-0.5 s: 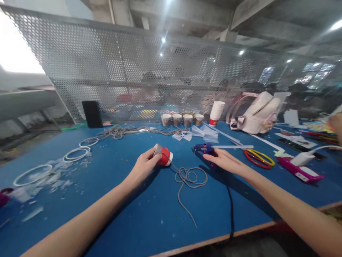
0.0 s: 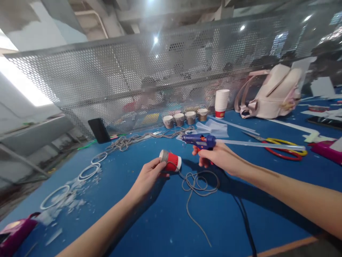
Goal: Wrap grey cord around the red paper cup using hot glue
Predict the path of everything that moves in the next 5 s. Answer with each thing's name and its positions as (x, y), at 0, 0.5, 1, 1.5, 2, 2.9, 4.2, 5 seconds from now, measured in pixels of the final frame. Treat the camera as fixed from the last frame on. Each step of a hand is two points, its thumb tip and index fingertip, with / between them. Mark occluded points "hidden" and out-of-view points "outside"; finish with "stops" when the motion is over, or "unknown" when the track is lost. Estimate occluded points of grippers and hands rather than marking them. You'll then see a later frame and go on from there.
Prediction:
red paper cup: (171, 161) (173, 163) (173, 164) (173, 165) (173, 168) (173, 169) (169, 164) (175, 166)
blue hot glue gun: (201, 141) (198, 168) (198, 171) (198, 174) (200, 173) (202, 168) (202, 149) (206, 150)
grey cord: (198, 184) (198, 184) (198, 184) (198, 184) (198, 184) (198, 184) (198, 184) (190, 196)
left hand: (169, 162)/(173, 162) (170, 170)/(175, 169) (173, 170)/(175, 169) (173, 171)/(175, 172) (170, 173)/(171, 176) (167, 175)/(169, 177) (165, 170)/(167, 170) (175, 172)/(176, 171)
right hand: (200, 154)/(195, 154) (191, 174)/(199, 179) (191, 177)/(200, 182) (193, 179)/(201, 183) (194, 179)/(202, 184) (194, 176)/(204, 182) (197, 154)/(195, 157) (182, 179)/(185, 177)

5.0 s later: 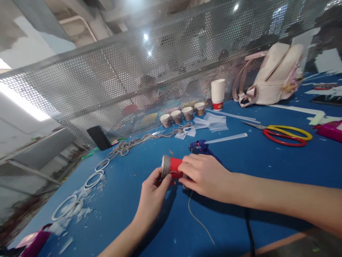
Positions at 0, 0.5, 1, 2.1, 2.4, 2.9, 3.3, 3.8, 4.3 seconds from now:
red paper cup: (173, 167) (176, 170) (180, 176) (183, 184) (183, 183) (184, 184) (185, 182) (185, 180) (186, 185)
grey cord: (191, 196) (192, 198) (192, 197) (191, 205) (191, 206) (191, 207) (190, 205) (191, 202) (191, 206)
left hand: (173, 174)/(175, 172) (176, 180)/(179, 181) (178, 182)/(181, 179) (177, 183)/(178, 188) (175, 183)/(176, 188) (173, 177)/(179, 178) (174, 178)/(180, 174) (174, 187)/(179, 185) (181, 182)/(182, 182)
right hand: (181, 179)/(184, 176) (186, 184)/(186, 183) (185, 174)/(185, 181) (185, 173)/(186, 176) (185, 172)/(186, 175) (185, 171)/(186, 174) (186, 171)/(187, 174) (185, 172)/(187, 174) (184, 173)/(187, 175)

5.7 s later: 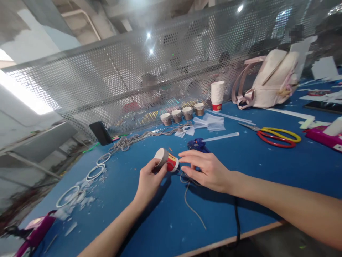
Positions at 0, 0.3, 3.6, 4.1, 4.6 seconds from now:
red paper cup: (167, 160) (160, 158) (158, 166) stops
left hand: (167, 165)/(167, 167) (158, 161)/(162, 160) (153, 170)/(155, 170) stops

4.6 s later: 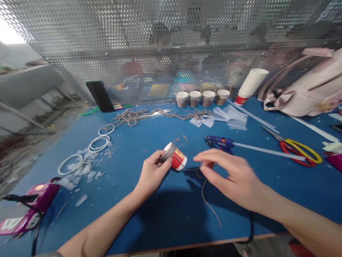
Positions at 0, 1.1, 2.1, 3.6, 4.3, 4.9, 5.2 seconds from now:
red paper cup: (176, 157) (174, 155) (176, 160) (170, 152) (170, 153) stops
blue hot glue gun: (220, 143) (222, 148) (190, 153) (200, 164) (196, 170) (199, 165) (201, 163)
left hand: (172, 159)/(173, 159) (172, 158)/(173, 157) (180, 166)/(180, 166) (166, 158)/(171, 154) (168, 160)/(172, 154) (166, 161)/(170, 159) (165, 162)/(169, 160)
right hand: (205, 172)/(198, 168) (230, 151)/(232, 151) (184, 161)/(187, 157) (194, 169)/(198, 173) (190, 172)/(199, 179) (192, 169)/(201, 177) (192, 168)/(202, 176)

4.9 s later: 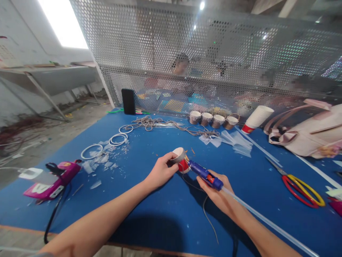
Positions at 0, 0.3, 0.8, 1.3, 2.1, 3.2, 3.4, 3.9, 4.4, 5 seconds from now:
red paper cup: (182, 161) (182, 161) (182, 162) (181, 163) (182, 162) (182, 159) (183, 159) (183, 156) (184, 158) (189, 177)
blue hot glue gun: (206, 176) (208, 174) (207, 177) (205, 177) (206, 175) (213, 159) stops
left hand: (177, 166)/(181, 165) (176, 166)/(179, 165) (175, 166)/(176, 165) (175, 167)/(176, 165) (176, 166)/(177, 165) (175, 164)/(177, 162) (176, 164)/(179, 162) (180, 165)/(182, 162) (178, 165)/(183, 163) (184, 176)/(192, 173)
right hand: (199, 178)/(206, 187) (200, 177)/(207, 187) (199, 179)/(207, 187) (198, 180)/(207, 189) (198, 178)/(206, 188) (206, 160)/(206, 162) (207, 163)/(209, 165) (194, 173)/(196, 163) (189, 174)/(190, 173) (196, 170)/(192, 171)

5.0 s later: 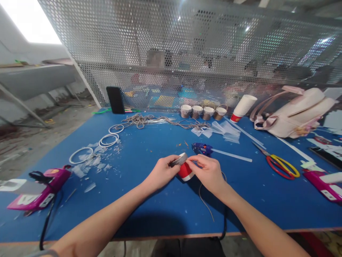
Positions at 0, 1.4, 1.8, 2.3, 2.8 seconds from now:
grey cord: (201, 187) (208, 190) (224, 189) (231, 189) (229, 188)
left hand: (178, 168)/(186, 164) (180, 167)/(179, 170) (178, 165)/(175, 170) (174, 162)/(174, 166) (178, 162)/(179, 163)

